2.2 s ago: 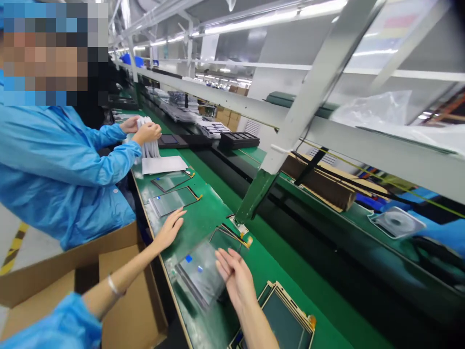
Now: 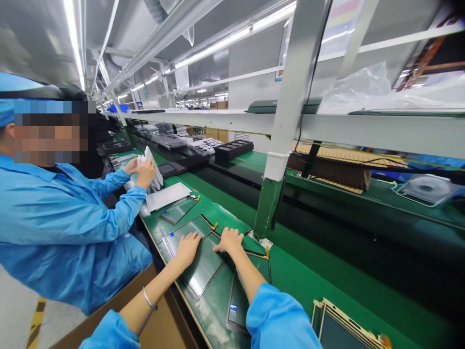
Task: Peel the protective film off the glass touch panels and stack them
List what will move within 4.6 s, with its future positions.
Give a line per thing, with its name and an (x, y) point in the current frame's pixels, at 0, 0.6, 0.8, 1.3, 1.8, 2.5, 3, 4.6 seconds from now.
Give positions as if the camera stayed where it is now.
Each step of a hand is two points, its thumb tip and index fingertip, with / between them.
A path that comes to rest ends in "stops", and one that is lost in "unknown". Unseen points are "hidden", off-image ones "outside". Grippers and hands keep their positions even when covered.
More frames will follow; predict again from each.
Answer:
black-framed glass touch panel: (206, 264) (200, 263) (218, 255) stops
left hand: (194, 243)/(202, 238) (194, 236)/(199, 233) (203, 252)/(208, 241) outside unknown
right hand: (214, 250)/(226, 233) (221, 244)/(225, 235) (259, 282)/(257, 275) outside unknown

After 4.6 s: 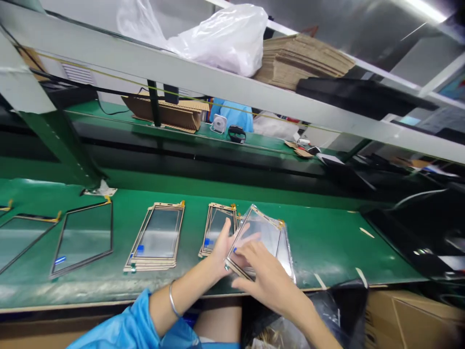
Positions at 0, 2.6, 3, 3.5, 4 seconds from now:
gold-framed glass touch panel: (254, 242) (159, 233) stops
left hand: (229, 215)/(253, 226) (155, 228)/(146, 216) (197, 245)/(198, 233) (233, 225)/(247, 232) (230, 228)/(240, 229)
right hand: (234, 271)/(234, 257) (313, 280)/(312, 286) (264, 271)/(253, 256) (246, 290)/(243, 268) (248, 278)/(240, 278)

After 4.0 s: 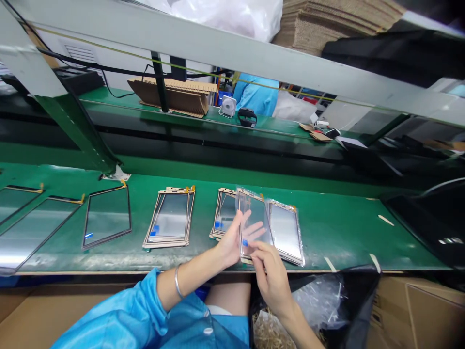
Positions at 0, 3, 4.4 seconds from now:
gold-framed glass touch panel: (255, 225) (227, 211) (227, 211)
right hand: (258, 257)/(251, 257) (300, 232)/(296, 233) (299, 221)/(296, 227)

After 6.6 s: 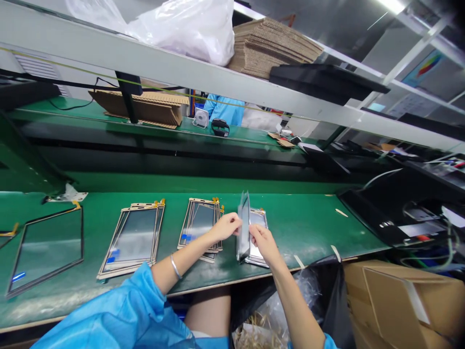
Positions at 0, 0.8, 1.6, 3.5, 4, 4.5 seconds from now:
gold-framed glass touch panel: (246, 228) (272, 229) (222, 234) (195, 219) (197, 222) (197, 222)
left hand: (243, 222)/(238, 226) (250, 219)/(251, 210) (208, 219)/(223, 219) (194, 211)/(187, 201) (232, 232)/(229, 221) (240, 221)/(246, 229)
right hand: (250, 224)/(255, 238) (274, 231)/(278, 249) (217, 254)/(212, 260) unknown

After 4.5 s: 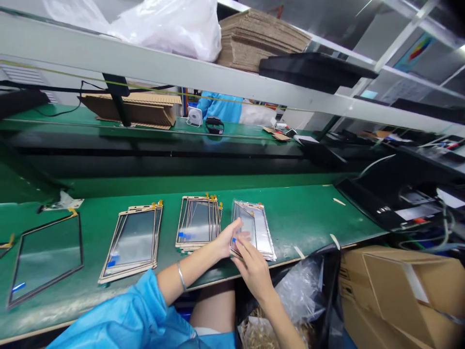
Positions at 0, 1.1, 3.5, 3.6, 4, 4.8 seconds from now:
gold-framed glass touch panel: (247, 230) (233, 228) (202, 221) (205, 220) (200, 219) (200, 219)
left hand: (238, 218)/(245, 225) (215, 214)/(231, 216) (194, 218)/(190, 207) (199, 219)/(199, 208) (246, 226)/(249, 225) (247, 199)/(245, 195)
right hand: (240, 257)/(237, 241) (233, 262)/(226, 264) unknown

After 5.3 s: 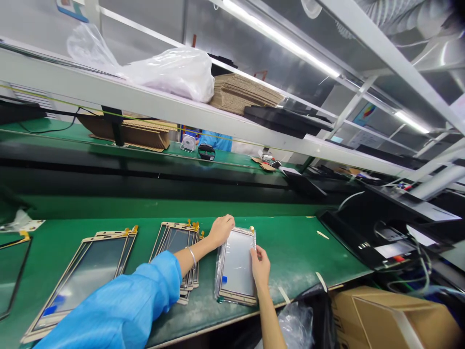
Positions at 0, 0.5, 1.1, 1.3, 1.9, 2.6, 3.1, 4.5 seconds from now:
gold-framed glass touch panel: (238, 264) (243, 263) (252, 264) (253, 265) (256, 264) (248, 262) (238, 261) (240, 259)
gold-framed glass touch panel: hidden hidden hidden hidden (240, 263) (240, 262) (232, 267) (227, 268)
left hand: (236, 228)/(236, 226) (237, 242)/(236, 251) (262, 244)/(258, 254) (261, 247)/(256, 255) (246, 251)/(245, 253) (252, 268)/(248, 270) (235, 266)/(230, 274) (222, 282)/(220, 284)
right hand: (254, 249)/(254, 247) (252, 247)/(247, 250) (263, 252)/(259, 257) (257, 258)/(263, 265) (259, 255)/(267, 269) (253, 264)/(256, 280) (232, 271)/(239, 285) (238, 259)/(247, 272)

